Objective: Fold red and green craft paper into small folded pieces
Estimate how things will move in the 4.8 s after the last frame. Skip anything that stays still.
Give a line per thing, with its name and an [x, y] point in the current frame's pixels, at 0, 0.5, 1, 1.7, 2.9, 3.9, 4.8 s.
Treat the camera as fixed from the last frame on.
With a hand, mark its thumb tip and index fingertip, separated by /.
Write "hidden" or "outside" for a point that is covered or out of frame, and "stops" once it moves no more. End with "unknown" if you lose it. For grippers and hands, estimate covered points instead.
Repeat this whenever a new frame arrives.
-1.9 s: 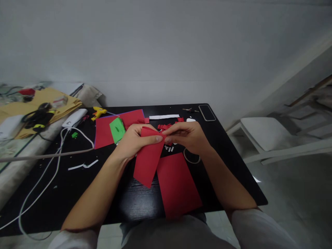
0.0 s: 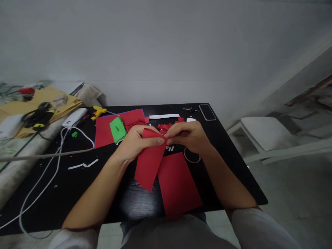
folded red paper strip: [149, 159] [150, 159] [150, 159] [149, 159] [150, 151] stops
left hand: [165, 140]/[162, 139] [165, 140]/[162, 139] [165, 140]/[162, 139] [165, 141]/[161, 139] [165, 132]/[161, 133] [164, 130]/[161, 131] [164, 130]/[160, 130]
right hand: [165, 145]/[167, 137] [165, 146]/[167, 137] [165, 145]/[167, 136] [165, 146]/[166, 137] [162, 133]/[166, 133] stops

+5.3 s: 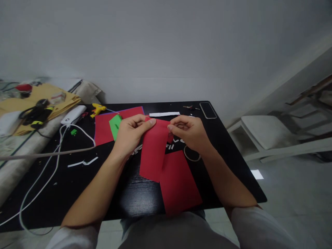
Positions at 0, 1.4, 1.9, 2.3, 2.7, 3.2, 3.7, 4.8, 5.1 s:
folded red paper strip: [154, 149] [154, 147] [154, 148] [154, 148] [153, 149] [153, 150] [155, 147] [157, 141] [157, 139]
left hand: [157, 120]/[154, 124] [163, 127]/[161, 124] [164, 130]/[162, 123] [163, 128]/[160, 123] [162, 125]/[161, 124] [162, 123]/[160, 125] [154, 115]/[154, 130] [158, 121]/[157, 126] [157, 121]/[156, 128]
right hand: [166, 126]/[170, 127] [166, 125]/[169, 127] [167, 126]/[169, 127] [167, 126]/[169, 127] [167, 126]/[169, 127] [168, 125]/[169, 127] [169, 124]/[170, 127] [175, 117]/[176, 120] [177, 116]/[177, 117]

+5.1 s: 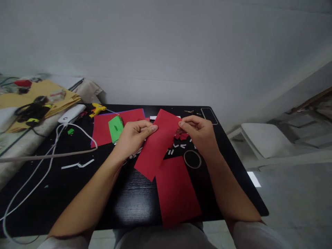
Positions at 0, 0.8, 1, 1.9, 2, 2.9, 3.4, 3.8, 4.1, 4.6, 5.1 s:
folded red paper strip: [158, 144] [165, 138] [164, 145] [156, 179] [156, 179] [157, 179] [156, 180] [154, 179] [152, 180] [156, 180] [157, 178]
left hand: [159, 126]/[157, 133] [149, 132]/[146, 138] [145, 137]/[142, 143] [149, 188]/[157, 175] [149, 188]/[156, 175] [162, 186]/[160, 170] [142, 184]/[140, 169] [142, 184]/[140, 169] [142, 184]/[139, 170] [142, 184]/[138, 169] [155, 177]/[156, 175]
right hand: [180, 122]/[180, 123] [185, 121]/[191, 113] [186, 134]/[188, 128] [169, 190]/[157, 180] [168, 190]/[157, 179] [174, 189]/[168, 177] [175, 187]/[168, 177] [157, 185]/[151, 177] [152, 185]/[150, 175] [180, 183]/[178, 174] [161, 172]/[160, 174]

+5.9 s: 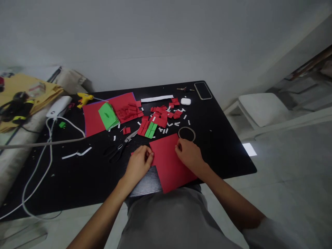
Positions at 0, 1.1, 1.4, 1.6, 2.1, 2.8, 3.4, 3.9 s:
folded red paper strip: [155, 154] [157, 154] [157, 156] [157, 155] [155, 157] [154, 156] [154, 157] [141, 119]
left hand: [152, 153]/[151, 155] [157, 150]/[154, 152] [162, 145]/[158, 150] [158, 146]/[154, 151] [143, 150]/[139, 158] [126, 153]/[123, 163] [127, 154]/[124, 164] [123, 109]/[122, 105]
right hand: [177, 145]/[176, 147] [175, 143]/[176, 146] [175, 143]/[176, 146] [175, 143]/[176, 145] [175, 143]/[176, 146] [170, 143]/[171, 146] [156, 154]/[149, 151] [148, 118]/[150, 114]

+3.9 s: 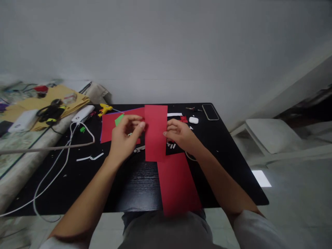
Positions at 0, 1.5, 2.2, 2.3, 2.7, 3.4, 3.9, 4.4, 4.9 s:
folded red paper strip: [156, 133] [164, 124] [161, 125] [163, 126] [166, 122] [165, 122] [163, 124] [155, 144] [155, 144]
left hand: [143, 123]/[141, 119] [158, 120]/[160, 107] [165, 123]/[164, 119] [164, 123]/[163, 120] [161, 125]/[159, 117] [168, 125]/[169, 117] [167, 124]/[165, 119] [161, 123]/[161, 119] [161, 123]/[160, 119]
right hand: [162, 133]/[164, 129] [174, 111]/[175, 115] [170, 114]/[171, 118] [173, 112]/[174, 115] [172, 113]/[179, 112] [170, 116]/[174, 113] [169, 116]/[171, 118] [162, 125]/[164, 129] [162, 124]/[163, 129]

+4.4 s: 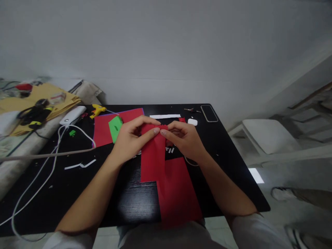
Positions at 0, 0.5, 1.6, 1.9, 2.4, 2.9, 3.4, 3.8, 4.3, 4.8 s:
folded red paper strip: [153, 154] [153, 154] [154, 156] [155, 156] [146, 165] [149, 166] [148, 169] [147, 170] [147, 167] [151, 157]
left hand: [159, 129]/[159, 124] [160, 129]/[158, 124] [160, 131]/[157, 126] [160, 131]/[157, 126] [159, 134]/[152, 124] [162, 139]/[157, 128] [161, 141]/[157, 130] [162, 141]/[158, 130] [162, 139]/[157, 129] [159, 133]/[157, 125]
right hand: [160, 132]/[163, 135] [161, 131]/[162, 135] [162, 133]/[162, 140] [161, 133]/[162, 140] [165, 138]/[164, 129] [163, 143]/[163, 138] [163, 145]/[163, 139] [163, 145]/[163, 140] [164, 140]/[164, 136] [163, 137]/[166, 139]

